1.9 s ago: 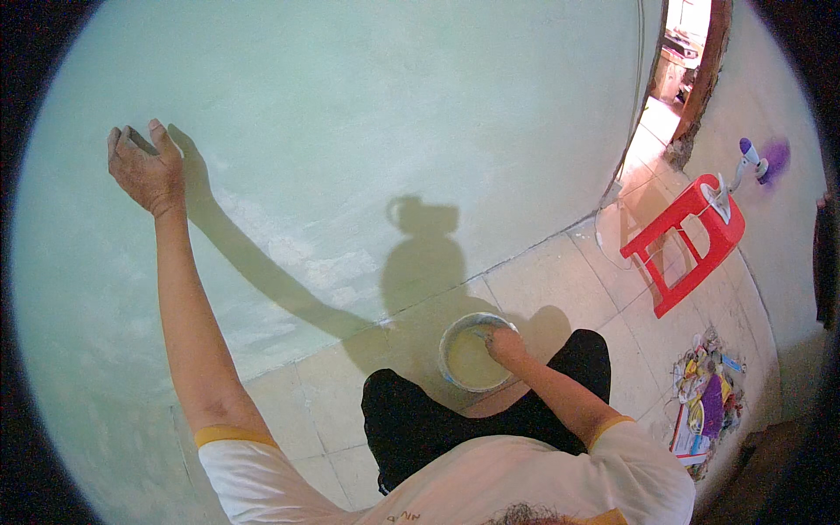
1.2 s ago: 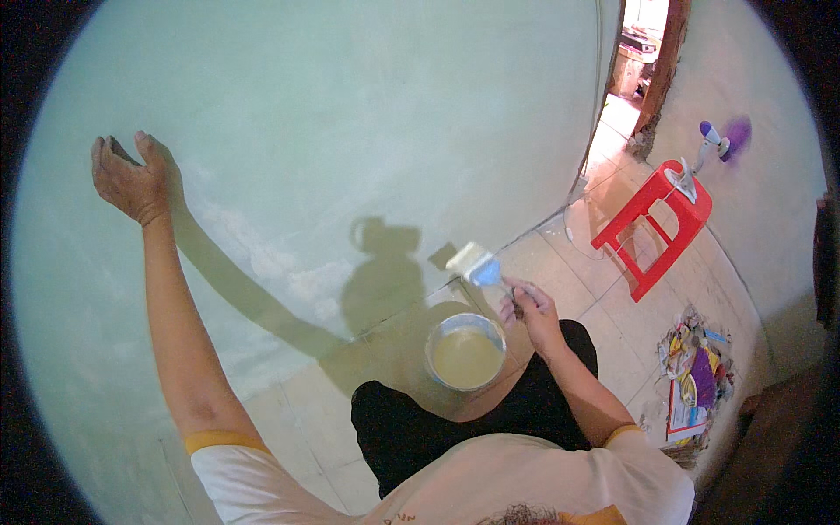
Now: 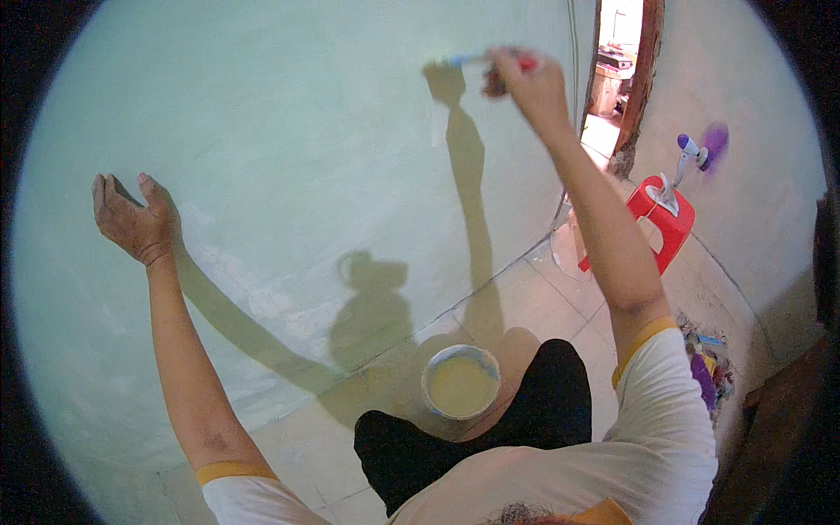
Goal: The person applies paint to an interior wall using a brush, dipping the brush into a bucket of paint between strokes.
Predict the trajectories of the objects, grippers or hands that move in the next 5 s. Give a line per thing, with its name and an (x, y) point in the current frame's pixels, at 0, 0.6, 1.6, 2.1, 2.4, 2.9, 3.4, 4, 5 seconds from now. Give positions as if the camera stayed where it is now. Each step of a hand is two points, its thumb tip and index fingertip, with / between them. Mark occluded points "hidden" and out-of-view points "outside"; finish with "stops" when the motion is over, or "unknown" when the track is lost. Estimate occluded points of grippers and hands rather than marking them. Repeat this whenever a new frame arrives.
paintbrush with blue head and red-tipped handle: (472, 59) (480, 227) (492, 175) (516, 49) (518, 165) (522, 173) (526, 181) outside (449, 59)
right hand: (495, 50)/(492, 68) (493, 227)/(491, 234) (505, 170)/(508, 184) (533, 69)/(522, 70) (533, 161)/(529, 168) outside/(551, 4) (538, 176)/(538, 185) (520, 0)/(513, 16) (468, 75)/(467, 93)

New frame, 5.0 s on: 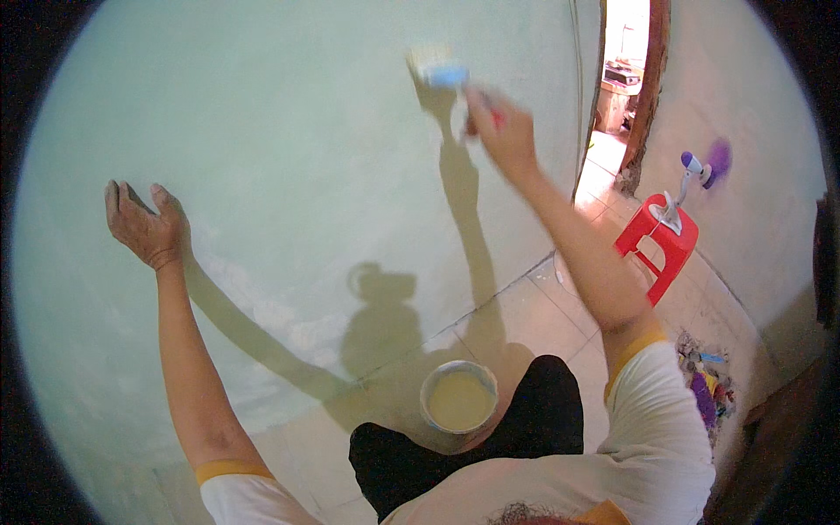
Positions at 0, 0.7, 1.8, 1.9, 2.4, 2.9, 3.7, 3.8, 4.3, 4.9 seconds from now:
paintbrush with blue head and red-tipped handle: (453, 79) hidden hidden (424, 85) (450, 279) (465, 125) (519, 67) (507, 67) (491, 259) (461, 32)
right hand: (471, 96)/(471, 113) (453, 21)/(455, 43) (445, 47)/(446, 67) (437, 106)/(441, 116) (454, 283)/(458, 287) (481, 150)/(478, 144) (527, 64)/(518, 76) (528, 82)/(518, 91) (500, 261)/(499, 265) (438, 13)/(430, 30)

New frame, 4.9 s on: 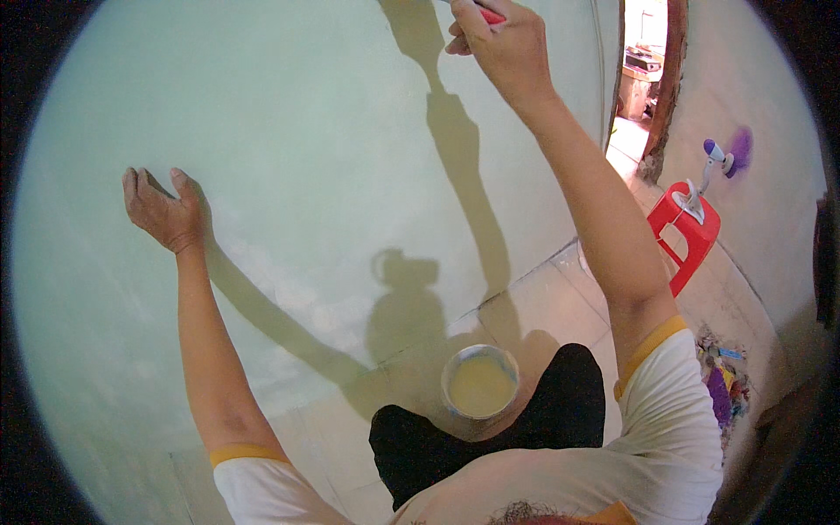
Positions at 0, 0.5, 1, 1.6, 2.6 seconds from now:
paintbrush with blue head and red-tipped handle: (483, 12) (462, 235) (410, 38) (453, 236) (411, 104)
right hand: outside/(451, 10) (471, 244)/(476, 248) outside/(438, 12) (464, 257)/(463, 246) (425, 141)/(430, 138)

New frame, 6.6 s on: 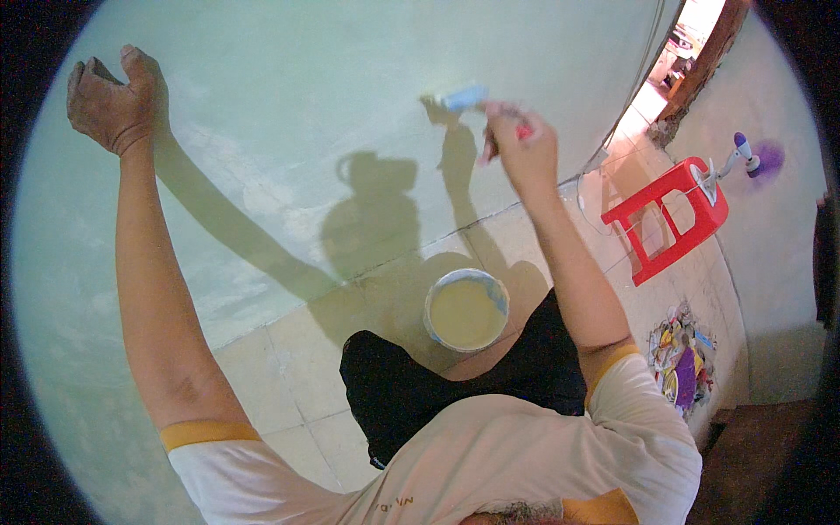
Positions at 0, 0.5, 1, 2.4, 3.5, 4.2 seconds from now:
paintbrush with blue head and red-tipped handle: (472, 100) (463, 165) hidden (463, 27) (473, 172) hidden
right hand: (490, 110)/(485, 115) (473, 163)/(475, 166) outside (474, 71)/(478, 63) (482, 177)/(484, 181) outside

